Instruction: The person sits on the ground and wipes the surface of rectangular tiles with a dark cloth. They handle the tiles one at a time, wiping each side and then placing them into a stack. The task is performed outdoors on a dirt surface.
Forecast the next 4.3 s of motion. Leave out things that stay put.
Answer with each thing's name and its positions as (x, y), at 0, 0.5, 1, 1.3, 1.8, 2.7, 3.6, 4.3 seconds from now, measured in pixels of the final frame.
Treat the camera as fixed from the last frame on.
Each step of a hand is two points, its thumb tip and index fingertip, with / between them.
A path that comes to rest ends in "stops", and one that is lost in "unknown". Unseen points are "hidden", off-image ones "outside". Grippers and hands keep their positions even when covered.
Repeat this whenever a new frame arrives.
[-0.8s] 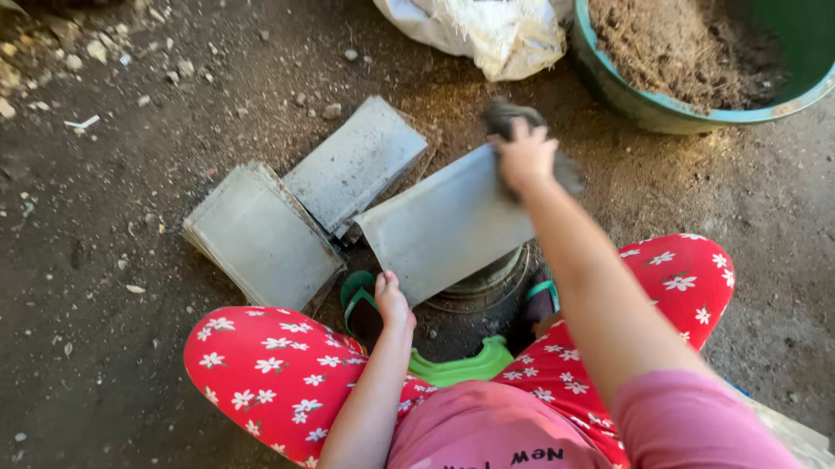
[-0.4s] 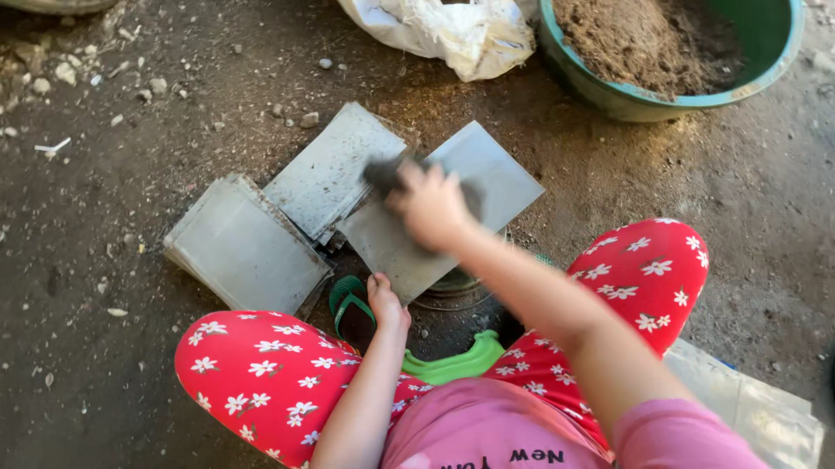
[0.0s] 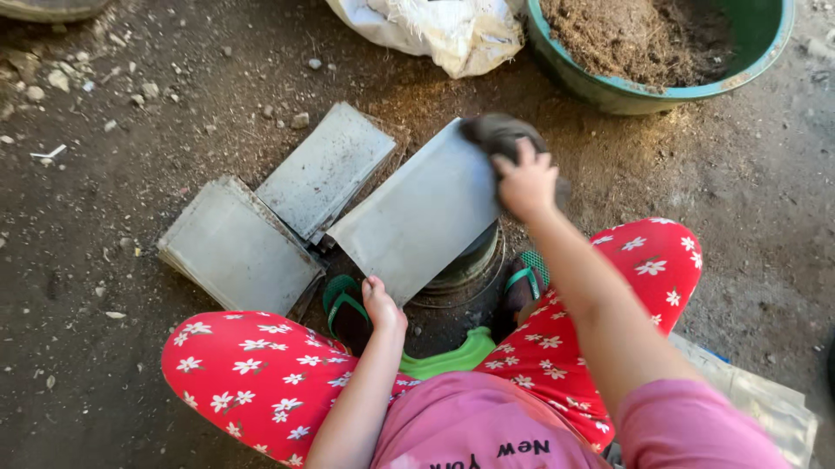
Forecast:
dark cloth: (511, 151) (562, 100) (585, 84) (588, 92) (580, 106) (447, 182) (451, 199) (440, 52)
gray rectangular tile: (420, 212) (422, 213) (422, 213) (420, 215) (407, 243) (435, 231) (426, 225) (401, 177)
left hand: (367, 269)/(375, 264) (405, 228)/(404, 232) (520, 39)/(538, 38) (472, 189)/(480, 141) (385, 171)/(337, 161) (341, 249)/(340, 255) (340, 253)/(340, 260) (318, 185)/(314, 175)
right hand: (506, 174)/(490, 159) (572, 97)/(574, 57) (580, 103)/(569, 59) (600, 100)/(596, 58) (591, 110)/(583, 75) (423, 199)/(404, 181) (449, 231)/(430, 213) (459, 76)/(420, 52)

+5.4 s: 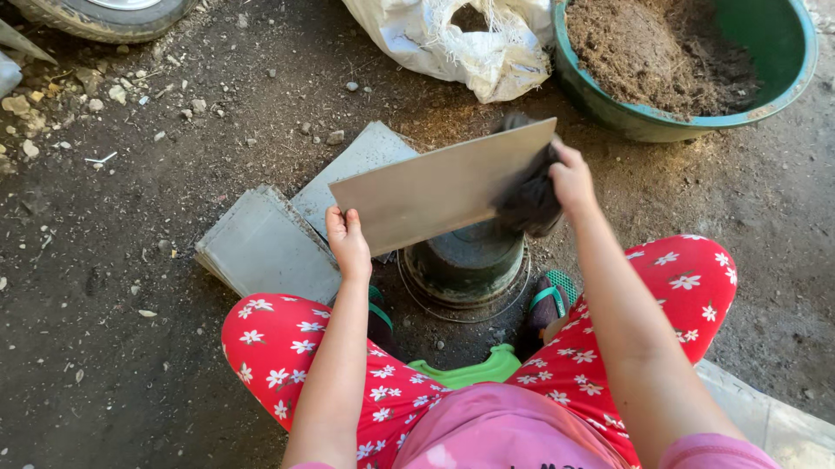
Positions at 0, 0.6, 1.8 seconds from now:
dark cloth: (532, 193) (583, 169) (409, 255)
gray rectangular tile: (441, 186) (463, 173) (463, 222)
left hand: (351, 205)/(352, 202) (372, 226)/(375, 221) (389, 276)/(396, 270)
right hand: (548, 164)/(544, 131) (612, 153)/(613, 114) (412, 283)/(392, 269)

